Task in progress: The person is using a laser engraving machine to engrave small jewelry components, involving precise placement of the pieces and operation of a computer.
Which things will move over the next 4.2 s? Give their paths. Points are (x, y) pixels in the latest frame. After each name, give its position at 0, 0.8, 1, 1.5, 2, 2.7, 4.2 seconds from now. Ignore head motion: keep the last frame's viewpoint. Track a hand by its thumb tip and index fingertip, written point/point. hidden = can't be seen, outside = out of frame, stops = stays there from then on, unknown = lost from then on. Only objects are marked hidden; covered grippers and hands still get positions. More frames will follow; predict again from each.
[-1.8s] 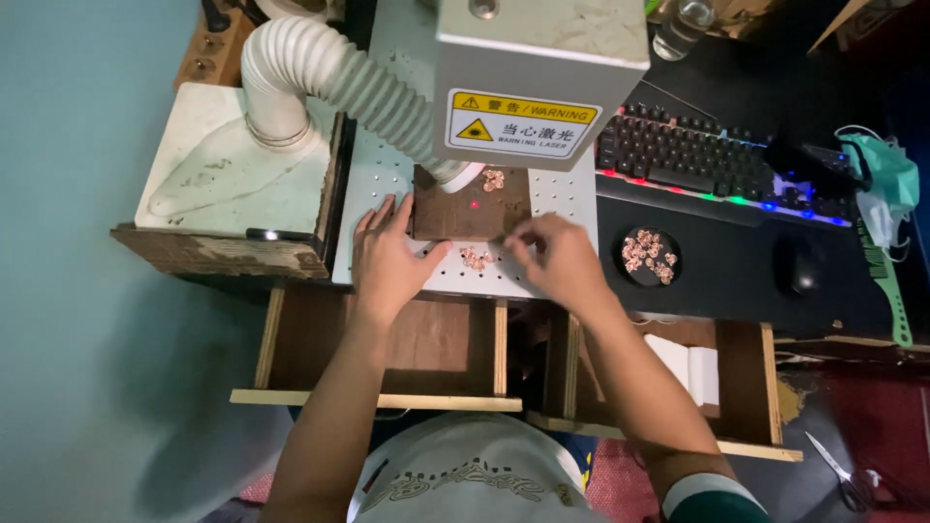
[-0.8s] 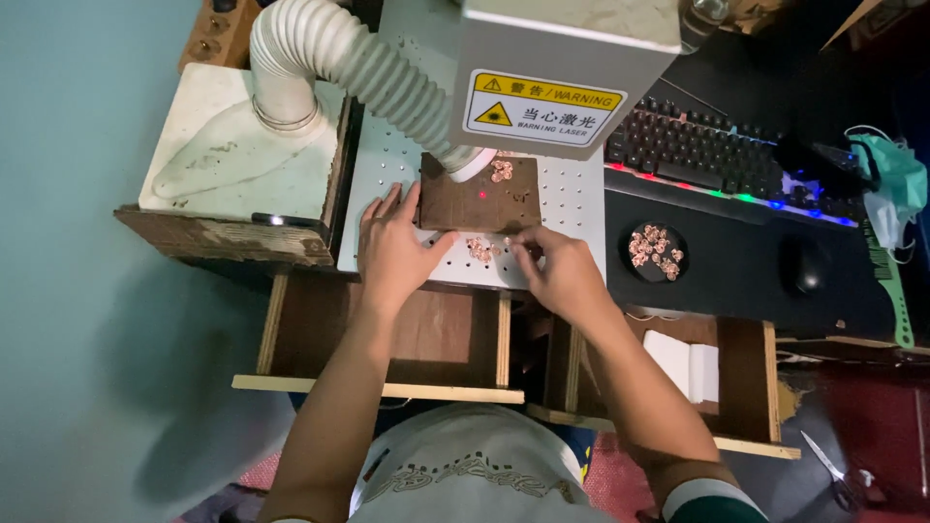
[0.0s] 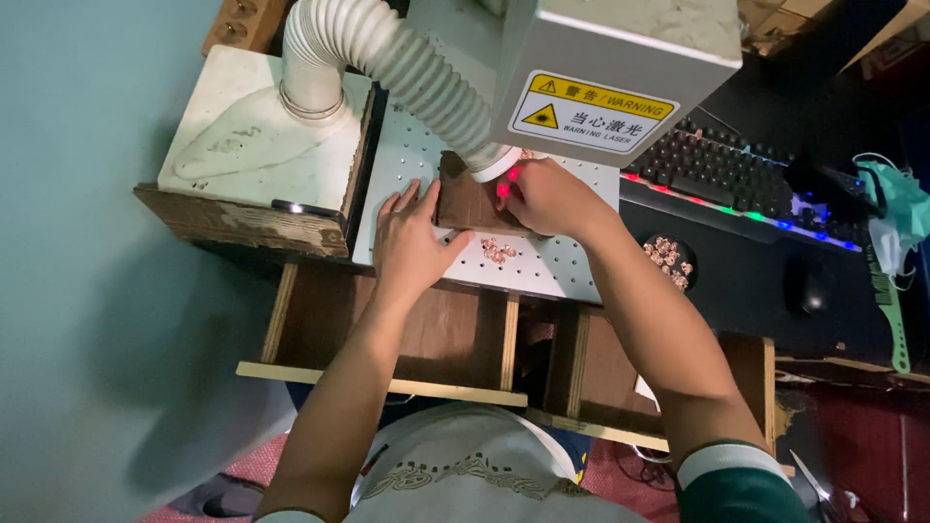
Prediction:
right hand: (509, 201)/(519, 207) (511, 196)/(508, 190) (510, 197)/(507, 194) (512, 192)/(507, 190) (511, 211)/(501, 202) (535, 246)/(563, 191) (538, 240)/(551, 196)

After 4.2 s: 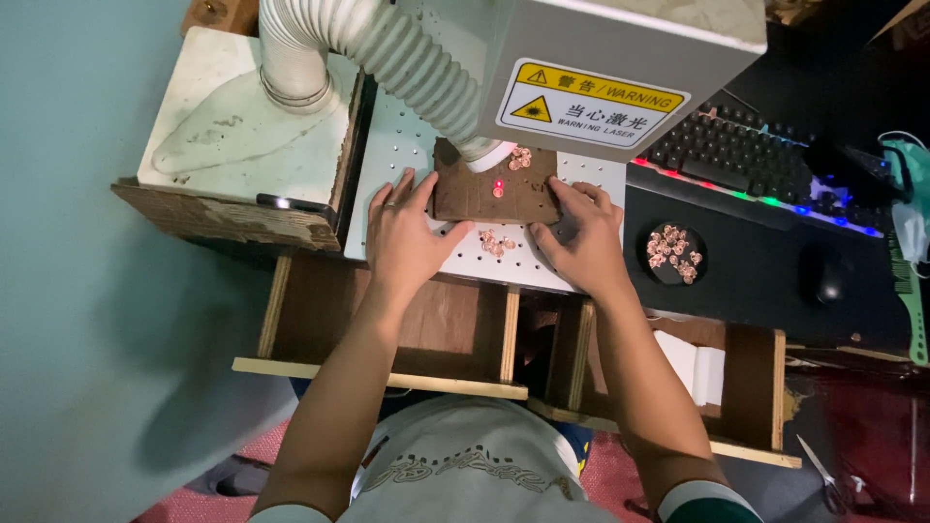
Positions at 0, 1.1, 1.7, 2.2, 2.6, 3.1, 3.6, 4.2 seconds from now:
left hand: (470, 225)/(433, 173) (471, 225)/(432, 171) (469, 227)/(432, 169) (472, 226)/(437, 173) (468, 226)/(426, 174) (459, 220)/(430, 165) (449, 221)/(417, 164) (454, 218)/(423, 157)
right hand: (538, 230)/(551, 182) (536, 233)/(551, 183) (540, 226)/(558, 176) (502, 190)/(501, 169) (493, 195)/(497, 176) (495, 188)/(498, 178) (487, 186)/(497, 182) (503, 177)/(514, 176)

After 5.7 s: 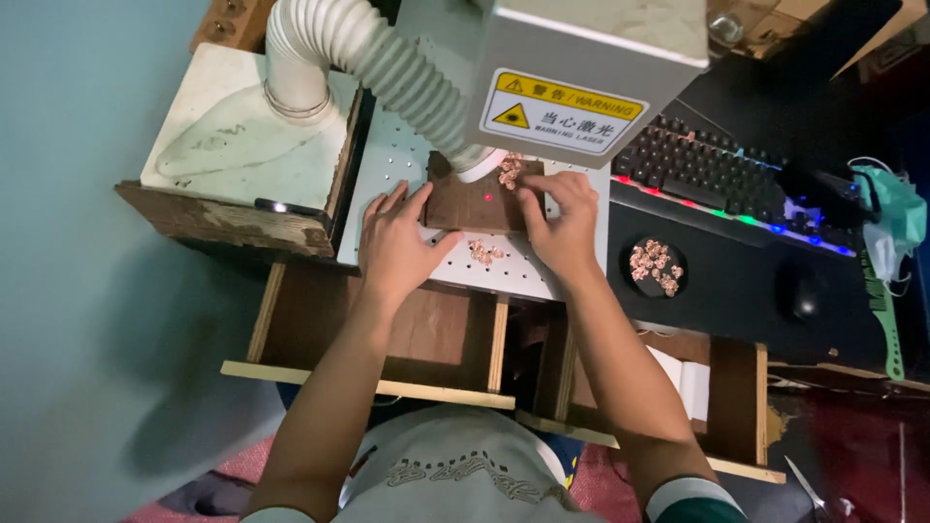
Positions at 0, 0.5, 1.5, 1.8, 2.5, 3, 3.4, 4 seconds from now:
small rose-gold jewelry piece: hidden (498, 253) (506, 244) (505, 243) (508, 243) (519, 238) stops
left hand: (458, 236)/(428, 183) (459, 235)/(429, 182) (414, 345)/(487, 388) (352, 238)/(388, 270) (419, 367)/(453, 402) (432, 389)/(457, 423) (431, 360)/(473, 348) (411, 271)/(419, 257)
right hand: (523, 191)/(522, 184) (507, 250)/(507, 250) (516, 245)/(515, 245) (515, 244)/(515, 244) (515, 245)/(516, 243) (525, 242)/(522, 235) (524, 239)/(523, 236) (522, 235)/(521, 233)

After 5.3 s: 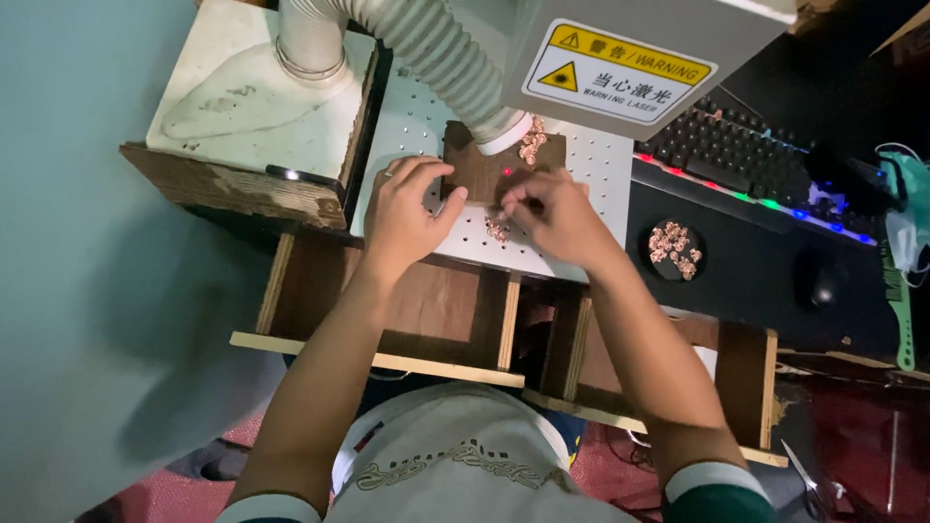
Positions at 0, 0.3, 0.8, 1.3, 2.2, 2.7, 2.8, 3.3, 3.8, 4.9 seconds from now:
small rose-gold jewelry piece: (504, 211) (506, 184) stops
left hand: (461, 185)/(452, 172) (462, 191)/(452, 173) (463, 188)/(452, 171) (464, 191)/(454, 173) (473, 211)/(439, 149) stops
right hand: (507, 208)/(502, 209) (512, 179)/(512, 178) (511, 168)/(508, 163) (515, 180)/(511, 179) (549, 217)/(570, 163) (544, 225)/(560, 179) stops

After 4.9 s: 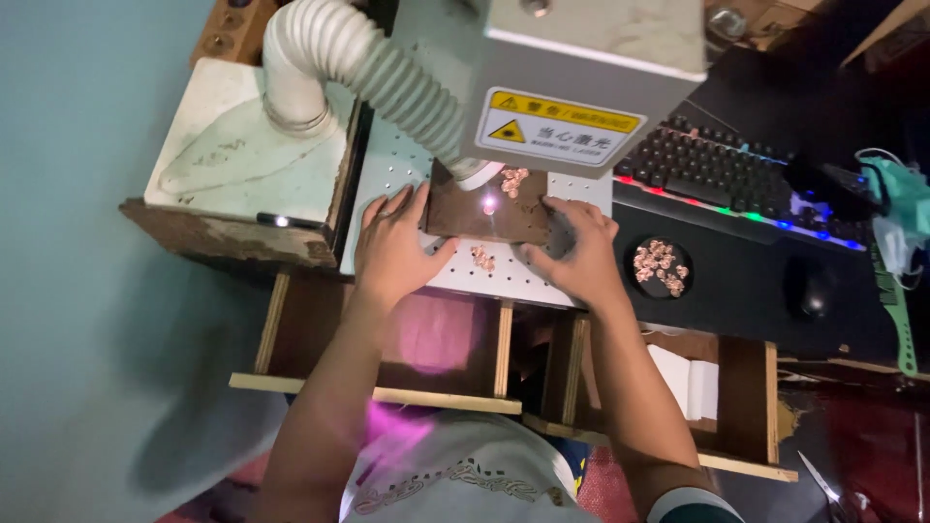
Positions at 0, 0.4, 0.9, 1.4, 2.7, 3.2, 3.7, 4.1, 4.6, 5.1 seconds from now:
small rose-gold jewelry piece: hidden hidden hidden hidden (512, 222) (490, 208) (487, 208) (488, 218) (489, 206) (488, 204)
right hand: (524, 253)/(546, 203) (525, 249)/(551, 196) (521, 210)/(533, 200) (505, 197)/(507, 195) (517, 221)/(516, 223) (495, 219)/(493, 214) (493, 209)/(491, 206) (486, 215)/(490, 215) (493, 201)/(492, 199) (506, 196)/(501, 189)

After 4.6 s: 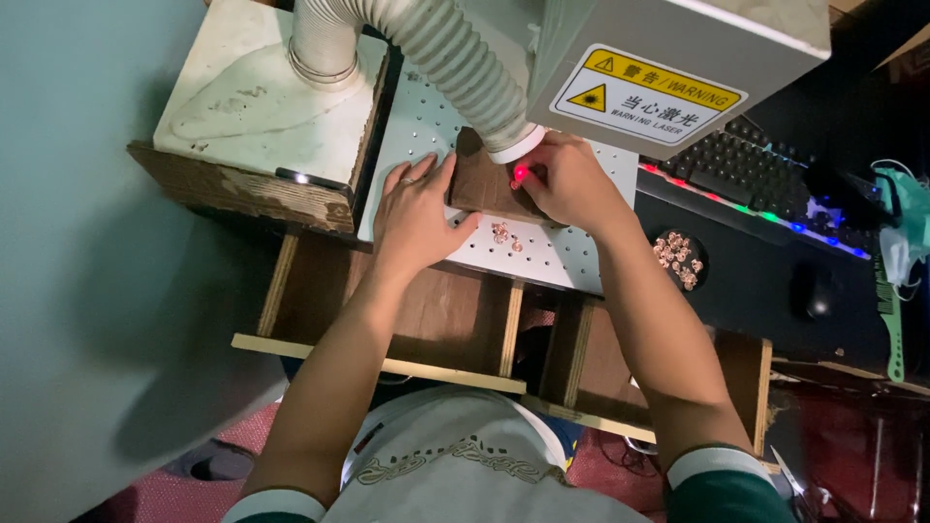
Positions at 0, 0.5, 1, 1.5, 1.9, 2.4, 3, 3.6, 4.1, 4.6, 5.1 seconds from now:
right hand: (521, 179)/(520, 176) (535, 175)/(530, 166) (526, 189)/(522, 184) (540, 200)/(521, 184) (547, 225)/(578, 180) (546, 230)/(570, 187) (544, 231)/(569, 187) stops

